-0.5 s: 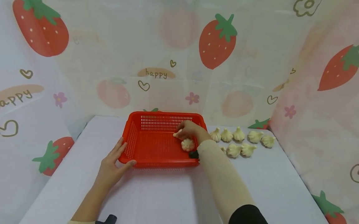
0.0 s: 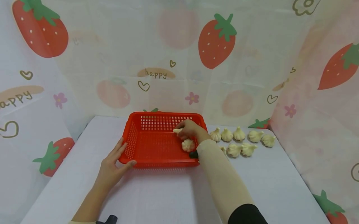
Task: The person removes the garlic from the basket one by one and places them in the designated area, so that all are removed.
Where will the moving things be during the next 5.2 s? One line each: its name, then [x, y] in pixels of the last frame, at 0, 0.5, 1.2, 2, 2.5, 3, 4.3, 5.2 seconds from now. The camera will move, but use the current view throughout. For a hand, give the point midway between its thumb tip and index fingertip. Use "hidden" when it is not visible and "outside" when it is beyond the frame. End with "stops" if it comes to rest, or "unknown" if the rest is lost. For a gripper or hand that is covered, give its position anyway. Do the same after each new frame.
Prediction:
white garlic bulb: [183, 134] [181, 131] [185, 121] [202, 128] [216, 137] [231, 143] [262, 142] [266, 149]
right hand: [175, 132] [174, 125] [179, 113] [200, 120] [214, 129] [229, 137] [260, 136] [263, 143]

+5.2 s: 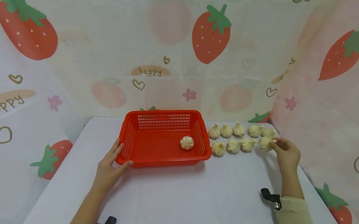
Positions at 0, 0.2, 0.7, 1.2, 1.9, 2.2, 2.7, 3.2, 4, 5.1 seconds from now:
right hand: [263, 138] [262, 140] [260, 140] [260, 139] [265, 133] [261, 129] [247, 118] [217, 106] [181, 106] [180, 130]

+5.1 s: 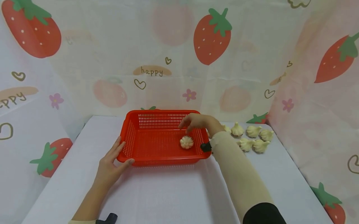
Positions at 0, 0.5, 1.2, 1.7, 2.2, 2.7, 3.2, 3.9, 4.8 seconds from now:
white garlic bulb: [186, 142] [186, 142] [188, 143] [189, 144] [186, 144] [186, 144] [187, 146] [189, 148] [192, 150]
right hand: [180, 130] [180, 134] [180, 138] [179, 138] [177, 139] [177, 134] [176, 137] [177, 142] [180, 145]

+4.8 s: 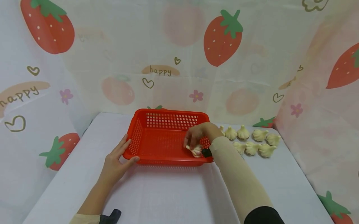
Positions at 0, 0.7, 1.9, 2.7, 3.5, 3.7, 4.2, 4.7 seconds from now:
white garlic bulb: [197, 151] [194, 149] [193, 137] [204, 134] [234, 139] [243, 141] [261, 143] [278, 144]
right hand: [186, 146] [184, 142] [190, 127] [203, 126] [234, 133] [242, 135] [260, 138] [275, 138]

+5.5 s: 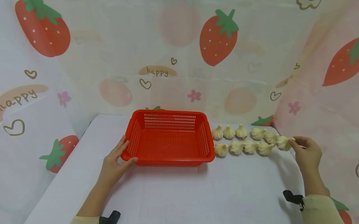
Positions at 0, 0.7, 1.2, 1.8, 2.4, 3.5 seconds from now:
white garlic bulb: [283, 143] [281, 150] [280, 150] stops
right hand: [281, 137] [277, 142] [275, 143] [275, 143] [277, 141] unknown

